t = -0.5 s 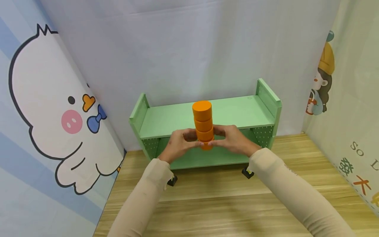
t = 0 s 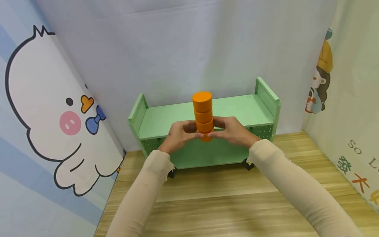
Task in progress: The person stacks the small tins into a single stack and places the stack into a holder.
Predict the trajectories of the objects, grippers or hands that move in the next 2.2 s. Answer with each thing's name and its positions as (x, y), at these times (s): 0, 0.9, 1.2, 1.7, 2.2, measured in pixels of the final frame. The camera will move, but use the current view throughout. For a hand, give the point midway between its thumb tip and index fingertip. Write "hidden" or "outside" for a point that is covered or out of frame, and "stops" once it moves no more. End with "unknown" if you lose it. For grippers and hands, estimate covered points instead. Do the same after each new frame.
stack of orange tins: (204, 115) (203, 108) (203, 108) (204, 105) (204, 103)
left hand: (201, 130) (200, 121) (200, 121) (201, 117) (201, 115)
right hand: (203, 127) (203, 119) (203, 119) (204, 116) (203, 114)

